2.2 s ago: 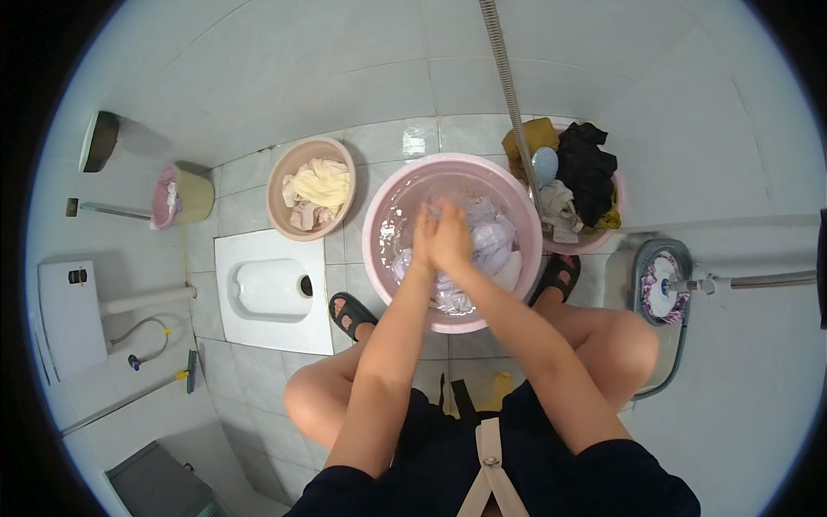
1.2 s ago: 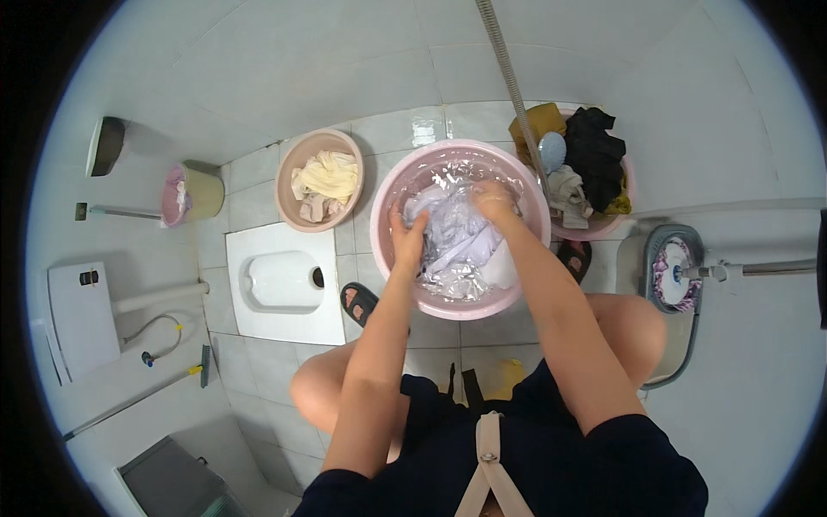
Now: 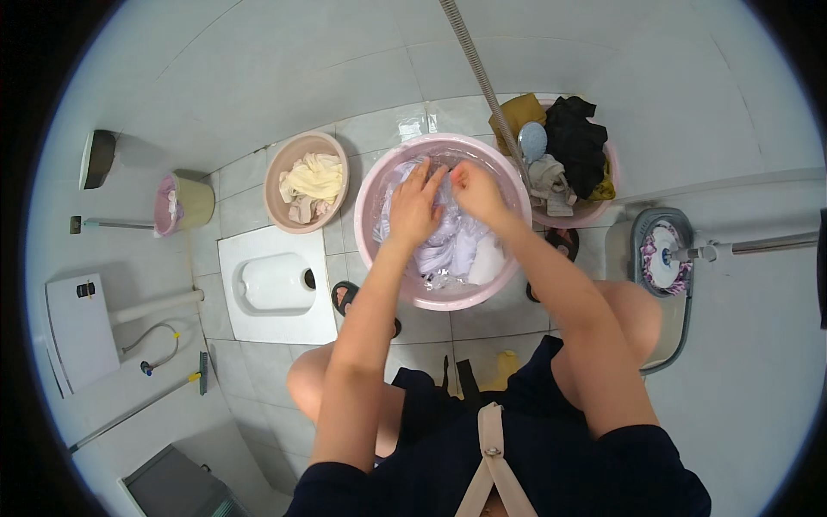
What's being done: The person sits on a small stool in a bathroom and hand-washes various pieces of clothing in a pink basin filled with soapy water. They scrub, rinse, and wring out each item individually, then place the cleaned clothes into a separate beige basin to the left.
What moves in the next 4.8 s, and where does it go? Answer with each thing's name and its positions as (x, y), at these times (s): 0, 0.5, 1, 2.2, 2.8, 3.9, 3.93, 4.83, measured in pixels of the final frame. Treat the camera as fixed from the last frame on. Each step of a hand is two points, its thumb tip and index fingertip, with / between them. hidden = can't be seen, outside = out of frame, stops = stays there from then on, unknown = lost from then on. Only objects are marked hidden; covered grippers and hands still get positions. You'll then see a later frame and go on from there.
lavender T-shirt: (442, 233) (436, 241) (432, 240) (448, 256) (437, 250) (450, 232) (450, 234) (436, 217)
left hand: (439, 212)/(433, 169) (413, 215)/(412, 185) (399, 202)/(426, 199) (417, 205)/(424, 200) (406, 210)/(422, 206) (399, 204)/(421, 201) (397, 205)/(418, 202) (398, 243)/(414, 228)
right hand: (452, 189)/(454, 178) (464, 218)/(462, 203) (434, 195)/(452, 188) (434, 205)/(451, 182) (414, 193)/(425, 194) (402, 219)/(411, 216) (404, 212)/(414, 212) (460, 213)/(460, 207)

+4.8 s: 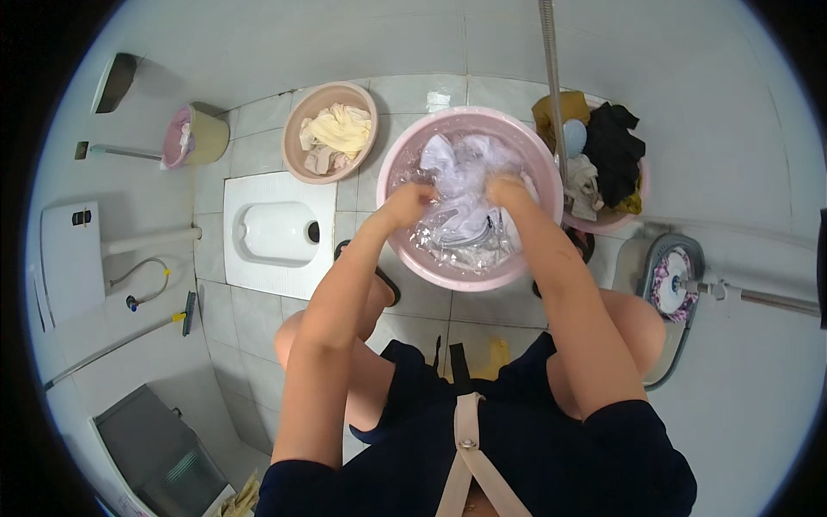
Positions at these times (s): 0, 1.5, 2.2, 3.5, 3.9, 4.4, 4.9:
lavender T-shirt: (461, 191) (467, 183) (467, 179) (452, 143) (464, 181) (464, 174) (449, 190)
left hand: (418, 210)/(437, 198) (394, 174)/(389, 169) (444, 202)/(441, 162) (298, 42)/(257, 41) (451, 182)/(444, 173) (452, 207)/(453, 196) (432, 124)/(432, 105)
right hand: (486, 192)/(487, 187) (530, 196)/(532, 179) (490, 195)/(490, 182) outside (491, 179)/(486, 171) (480, 196)/(476, 183) (452, 141)/(424, 94)

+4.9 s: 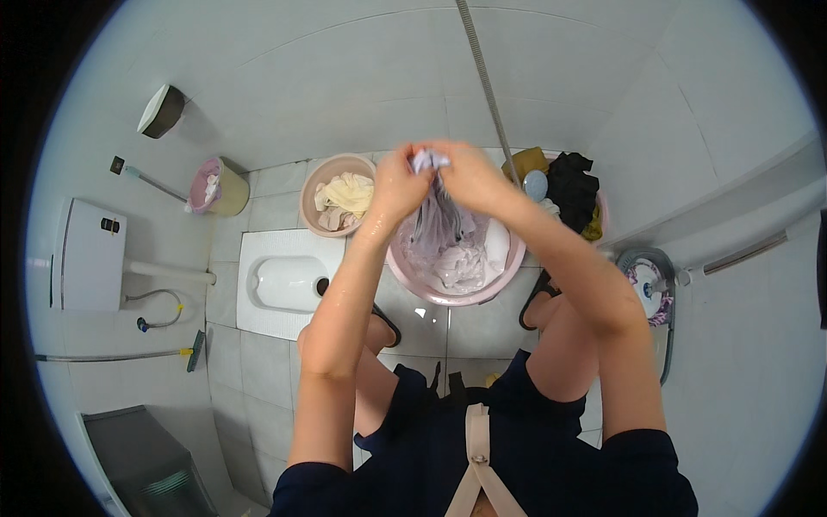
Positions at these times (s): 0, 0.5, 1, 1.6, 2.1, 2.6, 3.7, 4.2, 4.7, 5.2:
lavender T-shirt: (435, 207) (447, 231) (436, 234) (447, 222) (455, 219) (453, 242) (469, 208) (456, 238) (448, 279) (360, 255)
left hand: (424, 167)/(424, 156) (433, 201)/(432, 174) (418, 234)/(427, 245) (420, 245)/(439, 250) (433, 211)/(459, 201) (413, 251)/(444, 247) (468, 224)/(460, 207) (494, 292)/(495, 287) (472, 318)/(485, 312) (346, 226)/(335, 210)
right hand: (435, 172)/(419, 146) (444, 209)/(448, 194) (433, 244)/(424, 230) (464, 172)/(466, 169) (493, 198)/(460, 199) (470, 199)/(460, 197) (482, 169)/(461, 177) (441, 221)/(443, 224) (434, 266)/(437, 261) (422, 272)/(427, 279)

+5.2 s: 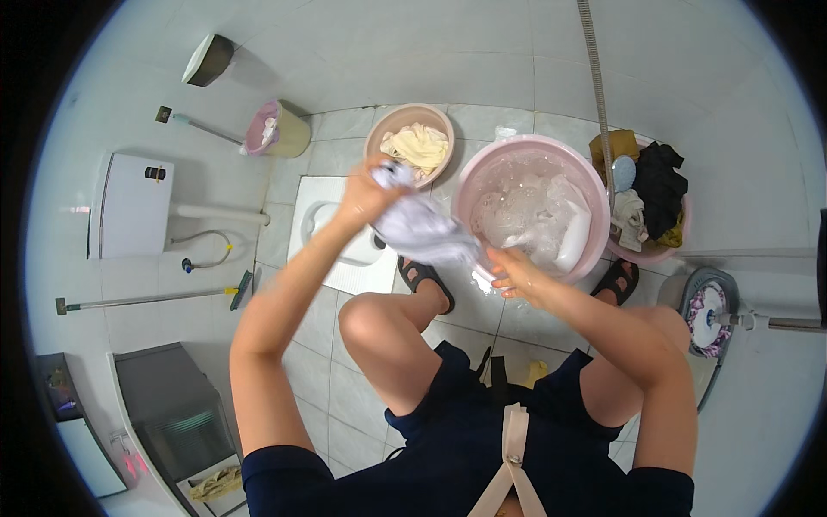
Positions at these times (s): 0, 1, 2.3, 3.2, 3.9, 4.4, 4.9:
lavender T-shirt: (421, 226) (406, 152) stops
white garment: (540, 226) (546, 221) (556, 247) (524, 232) (531, 227) (544, 203) (537, 215)
pale yellow cloth: hidden hidden (541, 214) (520, 173) stops
left hand: (408, 192)/(398, 172) (512, 236)/(517, 222) (547, 274)/(556, 267) (492, 207)/(487, 187) (514, 197)/(512, 192) (498, 193)/(514, 194) (516, 234)/(502, 214)
right hand: (489, 253)/(493, 258) (553, 261)/(556, 252) (580, 217)/(581, 218) (559, 250)/(557, 244) (542, 191)/(561, 180) (494, 212)/(505, 208) (541, 239)/(547, 234)

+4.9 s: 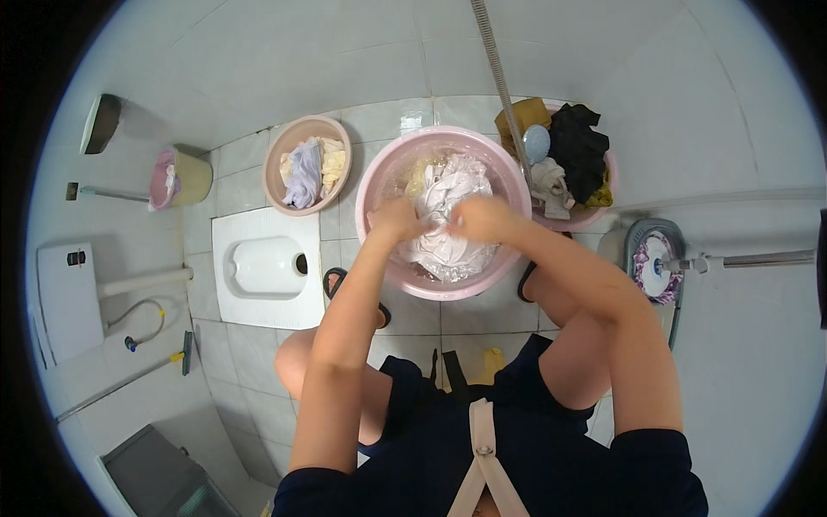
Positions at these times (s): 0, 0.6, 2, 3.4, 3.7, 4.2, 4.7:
white garment: (447, 213) (454, 238) (445, 215) (449, 211) stops
left hand: (430, 235)/(412, 216) (422, 187)/(438, 188) (423, 231)/(417, 219) (396, 215)/(392, 208) (450, 243)/(438, 237) (440, 220)/(437, 211) (418, 219)/(414, 223)
right hand: (458, 235)/(464, 227) (449, 189)/(460, 189) (472, 217)/(469, 201) (495, 150)/(497, 141) (478, 199)/(473, 179) (458, 195)/(454, 189) (489, 230)/(495, 218)

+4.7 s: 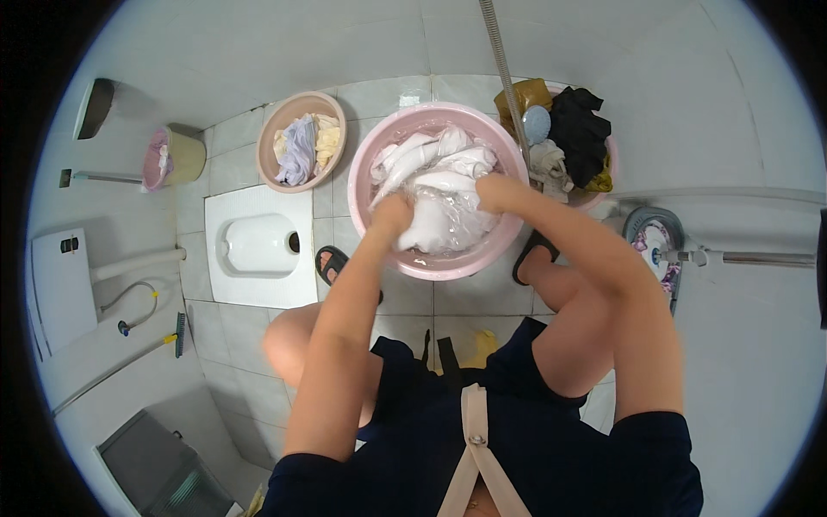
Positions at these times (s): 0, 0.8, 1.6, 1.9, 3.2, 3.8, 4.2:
white garment: (438, 187) (431, 212) (446, 167) (428, 199) (436, 195) (442, 178) (439, 195)
left hand: (410, 200)/(406, 203) (398, 193)/(409, 182) (321, 148)/(310, 145) (356, 153)/(355, 158) (384, 194)/(375, 179) (353, 161)/(347, 148) (405, 208)/(398, 186)
right hand: (482, 211)/(488, 199) (485, 201)/(481, 198) (561, 84)/(549, 85) (478, 178)/(477, 162) (488, 164)/(486, 157) (535, 85)/(524, 69) (470, 200)/(456, 183)

